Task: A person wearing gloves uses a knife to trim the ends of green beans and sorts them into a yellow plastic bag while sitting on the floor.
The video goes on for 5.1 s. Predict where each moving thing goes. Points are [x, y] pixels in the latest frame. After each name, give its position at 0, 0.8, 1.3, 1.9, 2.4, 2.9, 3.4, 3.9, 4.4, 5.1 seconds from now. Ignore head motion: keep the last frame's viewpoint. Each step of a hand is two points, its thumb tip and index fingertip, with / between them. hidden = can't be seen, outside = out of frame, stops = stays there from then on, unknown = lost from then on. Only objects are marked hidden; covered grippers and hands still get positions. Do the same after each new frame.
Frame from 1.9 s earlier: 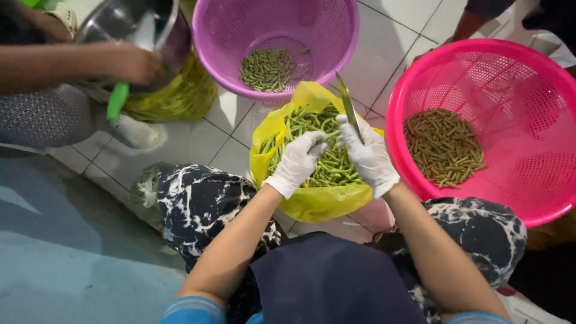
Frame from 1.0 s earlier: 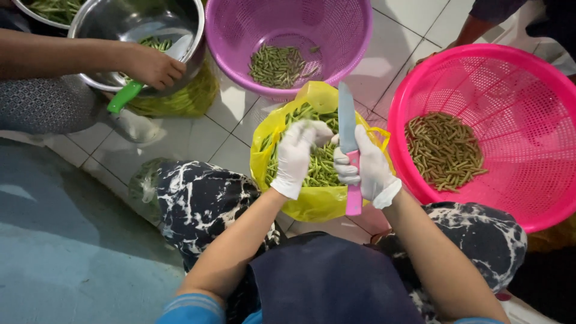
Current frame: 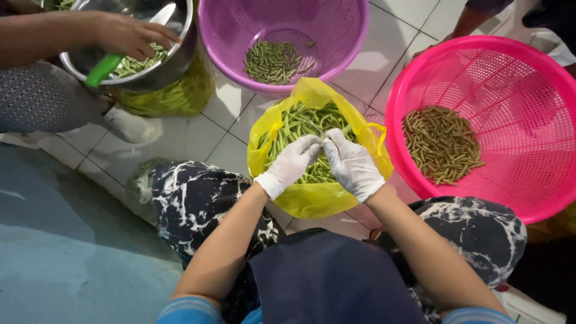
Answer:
knife with pink handle: hidden [440, 107] [356, 122] [335, 134] [319, 142] [410, 104] [424, 107] [340, 127] [335, 129] [343, 147]
green bean: hidden [322, 138] [334, 143] [310, 130] [310, 135] hidden hidden hidden hidden hidden
left hand: [321, 147]/[325, 143] [315, 138]/[325, 144] [329, 148]/[335, 149] [304, 139]/[307, 135] [313, 140]/[314, 143] [303, 152]/[306, 154] [297, 155]/[292, 153] [331, 155]/[323, 141] [321, 144]/[322, 139] [324, 141]/[325, 136]
right hand: [324, 145]/[326, 131] [416, 100]/[407, 109] [342, 131]/[344, 133] [324, 147]/[325, 115] [319, 148]/[313, 133] [395, 119]/[394, 118] [402, 116]/[406, 111] [324, 144]/[327, 139] [339, 134]/[328, 109] [352, 117]/[330, 157]

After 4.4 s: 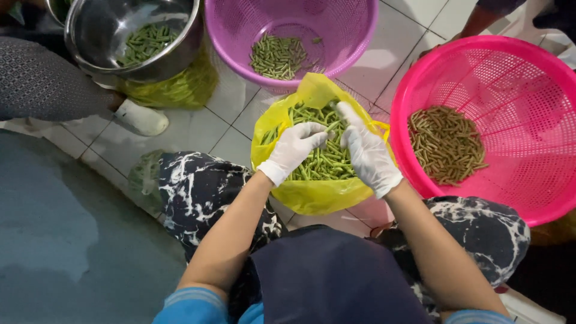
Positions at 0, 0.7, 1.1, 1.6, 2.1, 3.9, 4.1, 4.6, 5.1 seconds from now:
knife with pink handle: [343, 121] [350, 140] [355, 137] [338, 118] [343, 135] [421, 248] [379, 174] [358, 114] [329, 122]
green bean: [329, 129] [333, 134] [319, 113] [327, 123] [328, 125] hidden hidden hidden hidden
left hand: [327, 137]/[328, 132] [330, 134]/[331, 129] [314, 123]/[320, 105] [320, 124]/[317, 118] [332, 130]/[327, 122] [292, 140]/[287, 142] [305, 140]/[300, 136] [328, 141]/[329, 135] [328, 144]/[329, 138]
right hand: [346, 126]/[336, 100] [360, 109]/[336, 149] [364, 117]/[342, 135] [341, 127]/[340, 101] [348, 116]/[327, 128] [363, 316]/[385, 247] [342, 189]/[359, 150] [343, 113]/[341, 111] [333, 131]/[334, 124]

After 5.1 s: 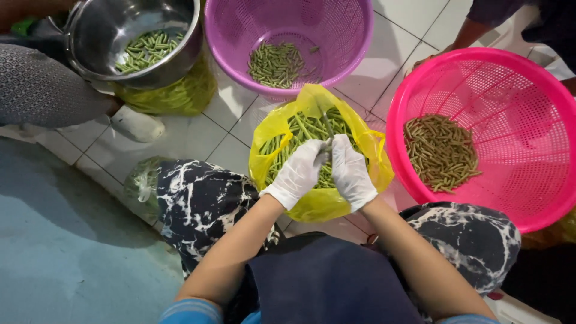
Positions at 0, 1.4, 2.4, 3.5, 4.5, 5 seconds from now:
knife with pink handle: [329, 131] [347, 135] [323, 145] [324, 138] [359, 134] [377, 132]
left hand: [328, 154]/[329, 147] [321, 151]/[327, 153] [321, 157]/[325, 160] [327, 157]/[331, 150] [297, 159]/[293, 166] [302, 152]/[301, 152]
right hand: [333, 141]/[334, 134] [330, 155]/[332, 144] [330, 158]/[329, 136] [331, 144]/[322, 144] [389, 138]/[402, 127] [363, 146]/[366, 136]

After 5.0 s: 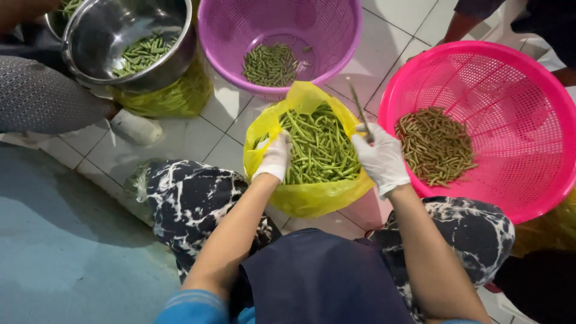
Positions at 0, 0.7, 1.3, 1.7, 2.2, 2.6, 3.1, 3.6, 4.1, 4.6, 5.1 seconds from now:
knife with pink handle: [364, 124] [332, 135] [318, 122] [332, 141] [353, 146] [341, 143] [333, 145] [326, 148] [427, 119] [339, 133] [323, 135]
green bean: hidden [316, 131] [316, 134] [320, 138] [210, 97] hidden hidden hidden hidden hidden hidden
green bean: hidden hidden hidden hidden hidden hidden hidden [317, 144] [318, 137] [323, 139] [285, 111]
left hand: [295, 148]/[293, 148] [313, 135]/[319, 131] [314, 139]/[311, 137] [319, 143]/[314, 142] [214, 105]/[225, 99] [307, 153]/[308, 121] [314, 147]/[320, 148] [312, 149]/[316, 149] [309, 142]/[311, 143] [316, 147]/[321, 149] [281, 119]/[293, 117]
right hand: [351, 138]/[354, 129] [304, 148]/[311, 139] [331, 132]/[323, 116] [338, 126]/[324, 139] [360, 132]/[349, 144] [338, 122]/[329, 154] [327, 150]/[318, 121] [325, 158]/[318, 142] [408, 106]/[403, 103] [330, 138]/[333, 130] [306, 161]/[308, 159]

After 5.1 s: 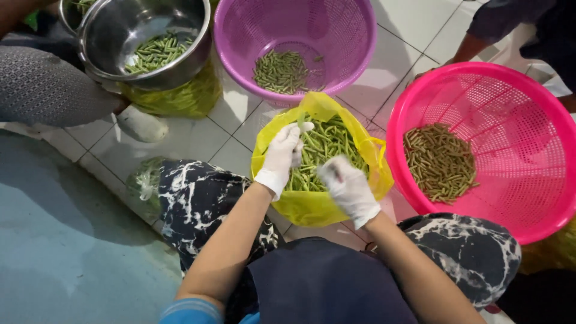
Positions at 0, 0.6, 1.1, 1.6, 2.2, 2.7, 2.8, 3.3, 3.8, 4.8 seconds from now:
knife with pink handle: [339, 146] [320, 148] [325, 141] [368, 142] [410, 132] [340, 140] [342, 137] [346, 128] [343, 136] [340, 141]
green bean: [301, 120] [308, 135] [308, 135] hidden hidden hidden hidden hidden hidden hidden
green bean: hidden hidden hidden hidden hidden hidden hidden [333, 139] [331, 148] [246, 101]
left hand: [297, 127]/[307, 126] [320, 153]/[320, 158] [321, 157]/[321, 160] [319, 167]/[315, 174] [287, 163]/[282, 162] [324, 159]/[318, 155] [327, 158]/[320, 153] [323, 149]/[331, 137] [332, 153]/[335, 144] [239, 105]/[250, 108]
right hand: [319, 170]/[320, 169] [326, 156]/[318, 142] [327, 147]/[318, 156] [346, 145]/[346, 150] [392, 144]/[398, 140] [320, 153]/[327, 142] [327, 147]/[329, 140] [352, 140]/[345, 122] [350, 136]/[334, 145] [341, 146]/[340, 154]

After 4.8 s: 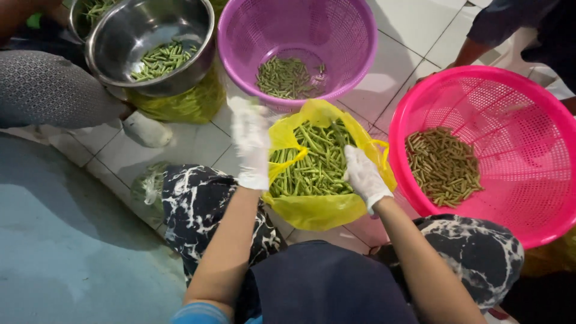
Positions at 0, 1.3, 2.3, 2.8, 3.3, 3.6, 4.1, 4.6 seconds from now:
knife with pink handle: [345, 142] [341, 154] [348, 140] [332, 145] [317, 149] [320, 157] [321, 146] [335, 142]
green bean: hidden [332, 157] [335, 147] [302, 124] [309, 138] [309, 138] [309, 137] hidden
left hand: [245, 107]/[256, 110] [329, 159]/[328, 154] [327, 155]/[332, 164] [299, 134]/[311, 133] [320, 161]/[327, 164] [317, 160]/[319, 169] [322, 162]/[324, 156] [305, 170]/[305, 169]
right hand: [345, 148]/[344, 156] [339, 162]/[333, 155] [348, 150]/[349, 149] [326, 163]/[330, 143] [327, 162]/[316, 148] [326, 168]/[318, 145] [325, 160]/[318, 160] [439, 137]/[497, 123]

